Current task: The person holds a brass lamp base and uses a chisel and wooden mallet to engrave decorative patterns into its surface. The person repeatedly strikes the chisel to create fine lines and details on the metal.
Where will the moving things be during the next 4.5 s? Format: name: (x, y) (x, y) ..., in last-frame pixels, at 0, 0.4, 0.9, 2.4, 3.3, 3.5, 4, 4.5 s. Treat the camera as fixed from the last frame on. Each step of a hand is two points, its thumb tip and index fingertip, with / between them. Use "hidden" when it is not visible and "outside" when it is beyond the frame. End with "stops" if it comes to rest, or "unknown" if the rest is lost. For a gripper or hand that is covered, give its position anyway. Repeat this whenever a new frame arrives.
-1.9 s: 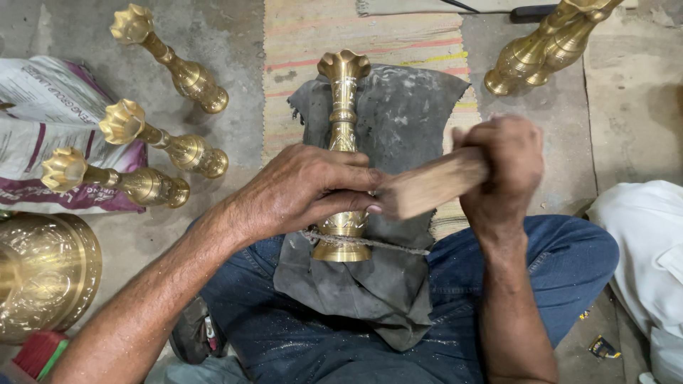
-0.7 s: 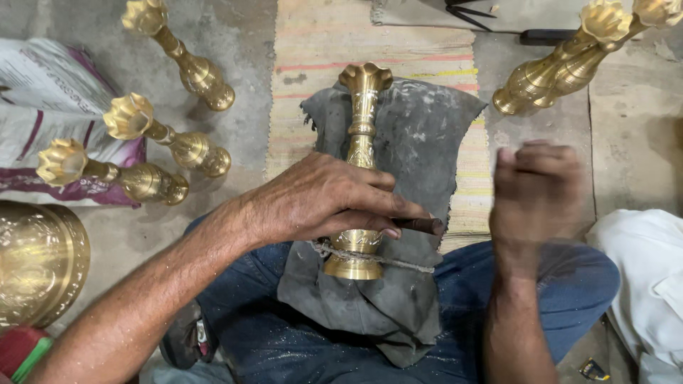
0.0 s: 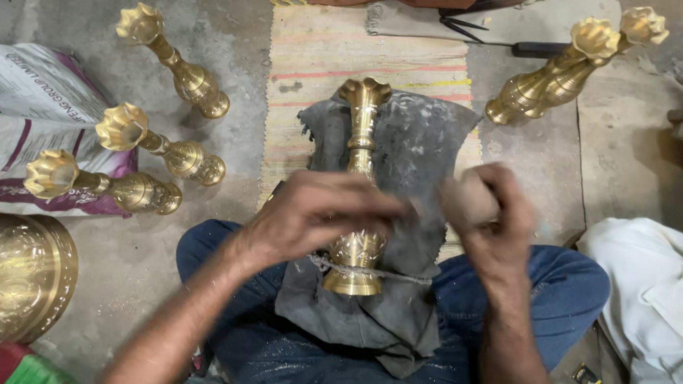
dark metal chisel: (393, 210) (290, 214) (293, 192) (356, 188) stops
wooden mallet stick: (475, 203) (387, 168) (375, 161) (408, 136) (474, 78) (423, 80) (461, 78) (472, 91)
left hand: (386, 229)/(409, 207) (310, 220)/(291, 191) (310, 200)/(292, 173) (366, 208)/(357, 175) (365, 207)/(360, 174) (365, 210)/(362, 175) stops
right hand: (445, 191)/(471, 171) (376, 224)/(386, 158) (361, 210)/(387, 175) (440, 131)/(461, 110) (443, 116)/(473, 108) (440, 119)/(472, 104) (442, 122)/(469, 113) (443, 138)/(461, 112)

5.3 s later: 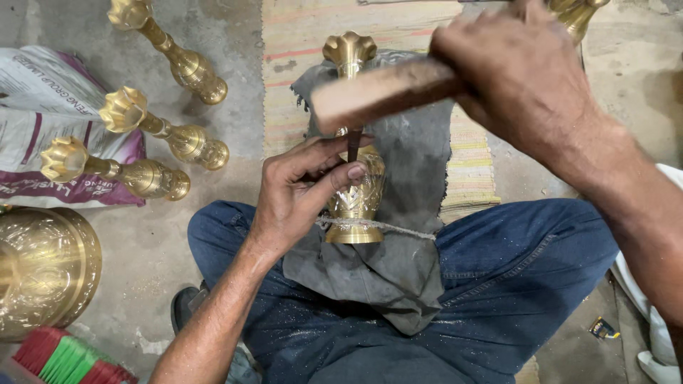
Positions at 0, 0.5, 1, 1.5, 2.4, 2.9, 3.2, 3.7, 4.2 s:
dark metal chisel: (353, 147) (356, 147) (357, 146) (335, 134) (352, 132) (352, 136) (355, 134) (357, 157) (376, 166)
wooden mallet stick: (406, 87) (408, 84) (413, 41) (422, 57) (416, 85) (408, 84) (452, 26) (420, 90) (477, 67)
left hand: (360, 171)/(359, 140) (359, 174)/(364, 141) (360, 174)/(367, 140) (346, 153)/(344, 120) (359, 154)/(359, 125) (358, 162)/(359, 131) (361, 160)/(361, 131) (357, 185)/(363, 155) (364, 195)/(373, 163)
right hand: (444, 83)/(459, 52) (442, 87)/(459, 56) (446, 90)/(475, 71) (455, 85)/(474, 45) (451, 93)/(469, 64) (453, 87)/(460, 52) (452, 80)/(480, 56) (455, 110)/(455, 60) (442, 124)/(450, 88)

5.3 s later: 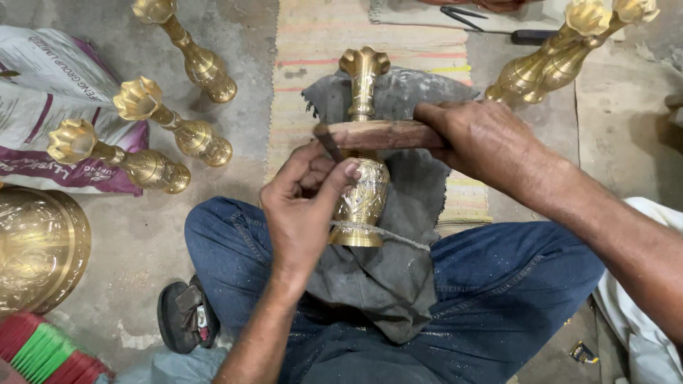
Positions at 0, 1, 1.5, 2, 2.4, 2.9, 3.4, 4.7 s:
dark metal chisel: (333, 149) (335, 146) (335, 151) (339, 162) (336, 171) (324, 183) hidden (404, 176)
wooden mallet stick: (397, 134) (386, 41) (388, 78) (382, 103) (374, 114) (326, 128) (346, 159) (481, 177)
left hand: (347, 164)/(336, 137) (352, 163)/(342, 136) (353, 169)/(343, 146) (353, 173)/(339, 149) (351, 179)/(331, 167) (346, 189)/(325, 196) (341, 197)/(324, 191) (395, 201)/(406, 170)
right hand: (424, 140)/(429, 122) (432, 80)/(438, 51) (436, 83)/(449, 63) (431, 86)/(445, 66) (433, 80)/(426, 65) (420, 113)/(408, 78) (413, 115)/(413, 86) (486, 183)/(503, 178)

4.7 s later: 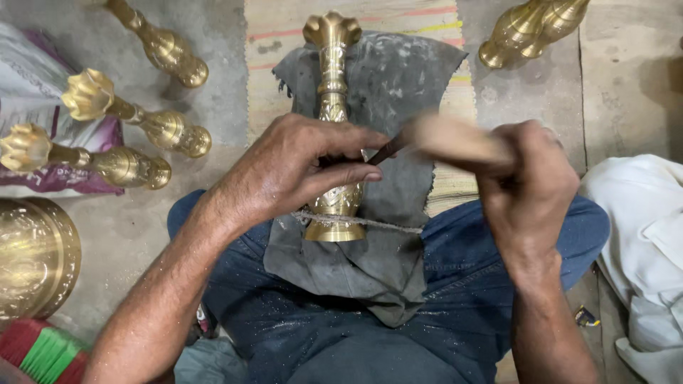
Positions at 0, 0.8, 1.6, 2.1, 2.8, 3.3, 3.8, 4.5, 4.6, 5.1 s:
engraved brass lamp base: (334, 121) (330, 137) (331, 125) stops
dark metal chisel: (382, 154) (253, 177) (364, 126) (369, 120) (369, 124) (372, 130) (376, 138) (388, 192) (394, 199) (382, 159)
wooden mallet stick: (470, 147) (340, 103) (426, 82) (482, 60) (433, 108) (454, 95) (451, 114) (451, 206) (492, 213) (512, 189)
left hand: (374, 183)/(385, 147) (268, 168)/(252, 156) (364, 157)/(362, 122) (364, 151)/(362, 116) (364, 154)/(362, 120) (367, 162)/(367, 126) (366, 172)/(370, 139) (369, 205)/(393, 185) (368, 207)/(392, 190) (367, 184)/(387, 151)
right hand: (475, 153)/(494, 147) (343, 176)/(374, 101) (422, 139)/(448, 93) (454, 111)/(478, 90) (450, 137)/(467, 113) (460, 133)/(482, 119) (467, 154)/(476, 138) (445, 181)/(463, 184) (458, 175)/(467, 188) (480, 173)/(492, 186)

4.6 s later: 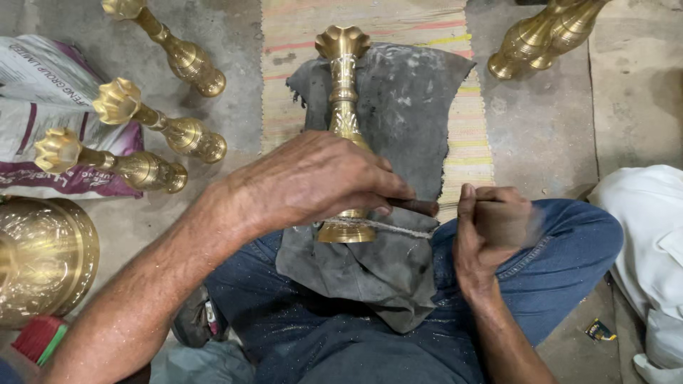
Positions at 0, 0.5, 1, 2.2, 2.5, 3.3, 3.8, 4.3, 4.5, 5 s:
engraved brass lamp base: (345, 129) (345, 129) (345, 129) (345, 129) (345, 129) (345, 129) (340, 145) (340, 147) (344, 144) (347, 135)
dark metal chisel: (406, 205) (395, 166) (397, 184) (333, 177) (318, 175) (360, 147) (276, 93) (276, 92) (293, 77) (334, 143)
wooden mallet stick: (504, 222) (524, 198) (554, 188) (355, 115) (359, 120) (397, 102) (342, 116) (345, 118) (373, 118) (403, 81)
left hand: (380, 213)/(404, 196) (380, 190)/(399, 158) (380, 202)/(401, 178) (330, 175)/(315, 173) (335, 177)/(316, 175) (352, 172)/(348, 154) (286, 97)/(292, 85) (293, 99)/(294, 91) (314, 96)/(314, 84) (349, 163)/(334, 140)
right hand: (469, 184)/(478, 197) (491, 182)/(503, 195) (492, 175)/(505, 184) (426, 74)/(414, 48) (422, 87)/(412, 54) (436, 107)/(451, 74) (345, 182)/(362, 89) (342, 185)/(369, 87) (358, 173)/(369, 93) (416, 126)/(429, 86)

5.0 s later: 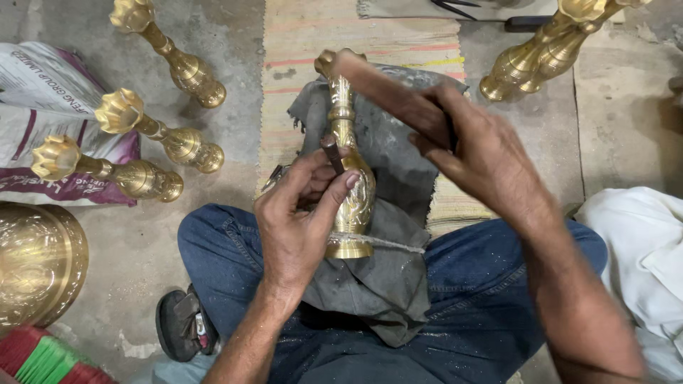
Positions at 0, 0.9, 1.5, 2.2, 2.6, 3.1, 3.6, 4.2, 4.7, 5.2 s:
dark metal chisel: (336, 160) (335, 148) (332, 161) hidden hidden hidden hidden (408, 190) (409, 196) (378, 155)
wooden mallet stick: (403, 102) (404, 86) (392, 94) (386, 155) (362, 199) (358, 204) (395, 162) (463, 185) (466, 197) (456, 175)
left hand: (350, 180)/(336, 157) (350, 173)/(336, 148) (348, 182)/(330, 161) (341, 197)/(318, 192) (332, 217)/(313, 210) (331, 227)/(312, 217) (351, 201)/(334, 184) (394, 210)/(404, 185) (396, 215)/(409, 188) (377, 184)/(384, 157)
right hand: (415, 145)/(428, 108) (450, 100)/(459, 79) (447, 105)/(460, 83) (447, 118)/(453, 99) (441, 144)/(455, 140) (460, 184)/(454, 138) (469, 138)/(487, 117) (459, 188)/(485, 184) (472, 198)/(496, 194) (457, 200)/(479, 181)

